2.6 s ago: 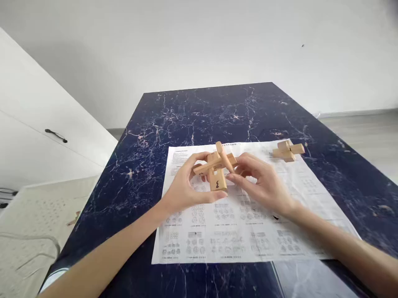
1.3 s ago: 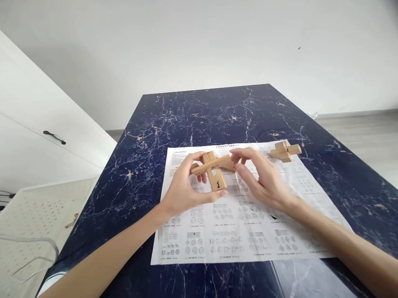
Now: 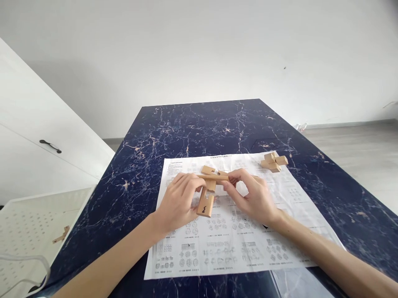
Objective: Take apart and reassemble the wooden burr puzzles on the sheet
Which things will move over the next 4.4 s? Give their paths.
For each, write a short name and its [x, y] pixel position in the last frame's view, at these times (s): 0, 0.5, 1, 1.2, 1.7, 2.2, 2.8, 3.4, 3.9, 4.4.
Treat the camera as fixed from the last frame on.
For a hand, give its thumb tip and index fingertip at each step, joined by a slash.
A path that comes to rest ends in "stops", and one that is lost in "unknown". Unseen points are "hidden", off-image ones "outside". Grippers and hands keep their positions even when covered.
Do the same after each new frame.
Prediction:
flat slotted wooden piece marked 1: [213, 177] [212, 187] [214, 185] [215, 184] [218, 182] [229, 176] [228, 166] [222, 169] [216, 174] [218, 180]
flat slotted wooden piece marked 2: [215, 171] [215, 171] [215, 171] [215, 171] [215, 171] [215, 171] [215, 171] [215, 171] [213, 183] [216, 190]
flat slotted wooden piece marked 3: [207, 198] [207, 209] [206, 205] [205, 204] [206, 201] [205, 196] [203, 187] [199, 184] [204, 189] [210, 201]
left hand: [211, 196]/[208, 190] [207, 198]/[210, 207] [207, 195]/[204, 205] [204, 194]/[203, 205] [205, 194]/[206, 200] [203, 190]/[203, 197] [205, 183]/[194, 193] [202, 180]/[189, 182] [205, 185]/[192, 170] [219, 204]/[227, 178]
right hand: [225, 183]/[227, 185] [219, 190]/[225, 191] [217, 186]/[224, 189] [218, 185]/[224, 188] [219, 183]/[223, 185] [222, 178]/[229, 182] [234, 163]/[237, 169] [230, 169]/[225, 170] [223, 175]/[215, 174] [224, 174]/[216, 177]

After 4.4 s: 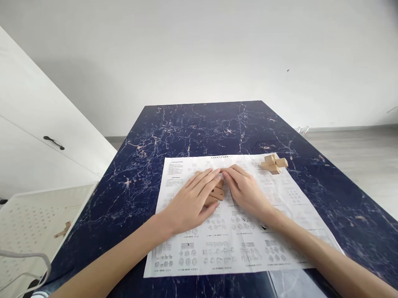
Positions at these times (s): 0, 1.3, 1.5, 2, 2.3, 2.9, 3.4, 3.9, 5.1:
flat slotted wooden piece marked 1: [219, 179] [174, 162] [175, 161] [174, 162] [175, 162] [171, 161] stops
flat slotted wooden piece marked 2: [216, 190] [176, 170] [176, 169] [175, 169] [175, 170] [173, 169] stops
flat slotted wooden piece marked 3: [211, 199] [175, 179] [175, 178] [172, 178] [173, 179] [170, 178] stops
notched square wooden bar marked 1: [273, 164] [273, 164] [273, 164] [273, 164] [270, 165] [263, 169] [256, 172] [230, 195] [212, 188]
notched square wooden bar marked 2: [267, 166] [267, 166] [267, 166] [267, 166] [264, 167] [256, 169] [249, 171] [222, 195] [207, 184]
notched square wooden bar marked 3: [280, 163] [280, 163] [280, 163] [280, 163] hidden hidden hidden hidden [219, 186]
left hand: [219, 204]/[227, 178] [186, 173]/[183, 159] [187, 174]/[185, 157] [184, 174]/[183, 155] [185, 176]/[185, 158] [191, 182]/[195, 170] [221, 201]/[223, 203] [226, 203]/[215, 208] [222, 205]/[215, 173]
right hand: [225, 174]/[216, 177] [222, 176]/[218, 174] [222, 176]/[218, 174] [226, 175]/[219, 174] [251, 153]/[245, 149] [264, 144]/[258, 156] [265, 144]/[246, 163] [232, 171]/[220, 189] [222, 190]/[220, 184]

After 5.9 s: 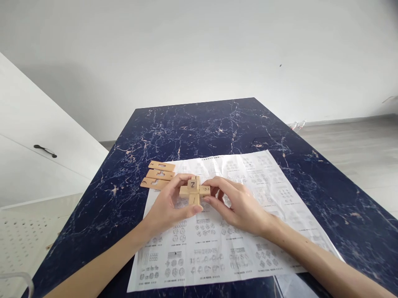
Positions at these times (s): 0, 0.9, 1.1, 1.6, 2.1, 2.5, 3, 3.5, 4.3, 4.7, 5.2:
notched square wooden bar marked 1: [195, 193] [196, 197] [196, 197] [198, 194] [195, 198] [195, 197] [195, 197] [194, 197] [215, 172] [210, 176] [203, 184]
notched square wooden bar marked 2: [193, 186] [194, 191] [194, 197] [193, 202] [192, 210] [193, 211] [193, 210] [192, 208] [187, 186] [181, 182] [179, 182]
notched square wooden bar marked 3: [200, 191] [201, 194] [202, 199] [209, 200] [205, 203] [206, 204] [206, 205] [205, 205] [211, 178] [207, 182] [199, 192]
left hand: [203, 208]/[199, 182] [208, 218]/[200, 184] [207, 220]/[197, 182] [206, 214]/[199, 180] [205, 232]/[209, 190] [207, 232]/[209, 192] [207, 229]/[209, 192] [206, 226]/[207, 197] [200, 195]/[185, 178] [188, 189]/[185, 171] [197, 204]/[195, 206]
right hand: [206, 198]/[202, 190] [206, 198]/[218, 209] [204, 196]/[217, 212] [207, 203]/[223, 215] [205, 211]/[218, 217] [204, 210]/[218, 218] [205, 211]/[220, 219] [205, 209]/[223, 219] [220, 178]/[227, 195] [215, 182]/[226, 198] [206, 194]/[211, 207]

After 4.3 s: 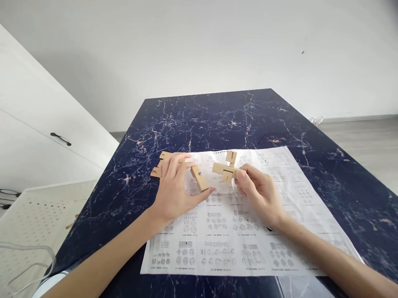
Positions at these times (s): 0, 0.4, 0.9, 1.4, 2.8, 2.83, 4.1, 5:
notched square wooden bar marked 1: [229, 165] [224, 169] [217, 176] [215, 177] [204, 173] [204, 172] hidden hidden
notched square wooden bar marked 2: [199, 178] [192, 173] [192, 173] [192, 173] [196, 179] [195, 179] hidden hidden
notched square wooden bar marked 3: [225, 171] [220, 175] [212, 185] [209, 190] [211, 173] [211, 173] hidden hidden
left hand: [212, 187]/[197, 169] [198, 181]/[196, 163] [211, 197]/[208, 198] [214, 200]/[208, 207] [211, 186]/[196, 185] [211, 185]/[198, 181] [189, 202]/[185, 185] [169, 207]/[168, 181]
right hand: [236, 172]/[242, 189] [230, 175]/[241, 193] [222, 186]/[225, 201] [222, 189]/[228, 206] [217, 184]/[218, 180] [218, 184]/[217, 179] [228, 177]/[222, 176] [264, 259]/[253, 245]

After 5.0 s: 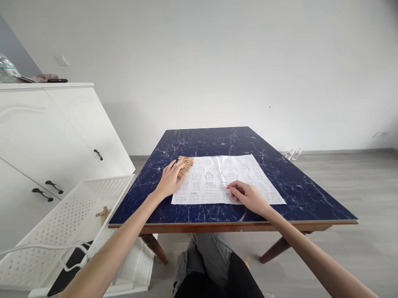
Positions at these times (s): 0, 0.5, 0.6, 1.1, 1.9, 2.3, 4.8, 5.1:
flat slotted wooden piece marked 1: [186, 160] [186, 160] [186, 160] [186, 160] [186, 160] [186, 160] [217, 166] [227, 176]
flat slotted wooden piece marked 2: [186, 164] [186, 164] [186, 164] [186, 164] [186, 164] [186, 164] hidden [226, 180]
left hand: [186, 176]/[185, 165] [184, 178]/[183, 169] [183, 179]/[180, 168] [183, 186]/[173, 172] [181, 189]/[171, 174] [180, 187]/[173, 172] [218, 168]/[216, 164] [234, 183]/[228, 170]
right hand: [229, 188]/[228, 192] [230, 187]/[229, 190] [232, 186]/[230, 190] [232, 189]/[231, 192] [237, 189]/[234, 192] [237, 189]/[234, 191] [238, 185]/[235, 188] [239, 186]/[236, 188]

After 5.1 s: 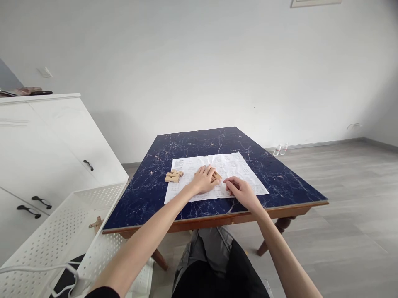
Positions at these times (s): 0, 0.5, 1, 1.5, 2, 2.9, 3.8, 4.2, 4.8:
flat slotted wooden piece marked 1: [217, 175] [217, 184] [217, 185] [218, 184] [215, 183] [217, 183] [219, 193] [206, 196] [206, 195]
flat slotted wooden piece marked 2: [215, 178] [209, 186] stops
flat slotted wooden piece marked 3: hidden [203, 189] [203, 190] [198, 193] [194, 188] [208, 189] [206, 200] [212, 192] [208, 192]
left hand: [222, 181]/[218, 169] [218, 197]/[210, 171] [215, 199]/[208, 176] [204, 199]/[203, 182] [194, 191]/[191, 194] [202, 194]/[204, 204] [208, 200]/[212, 207] [207, 200]/[209, 210] [204, 196]/[206, 208]
right hand: [225, 182]/[224, 185] [226, 182]/[224, 184] [219, 186]/[219, 183] [218, 187]/[220, 183] [219, 186]/[220, 188] [218, 193]/[212, 188] [222, 202]/[215, 184] [216, 207]/[205, 188] [213, 205]/[214, 185]

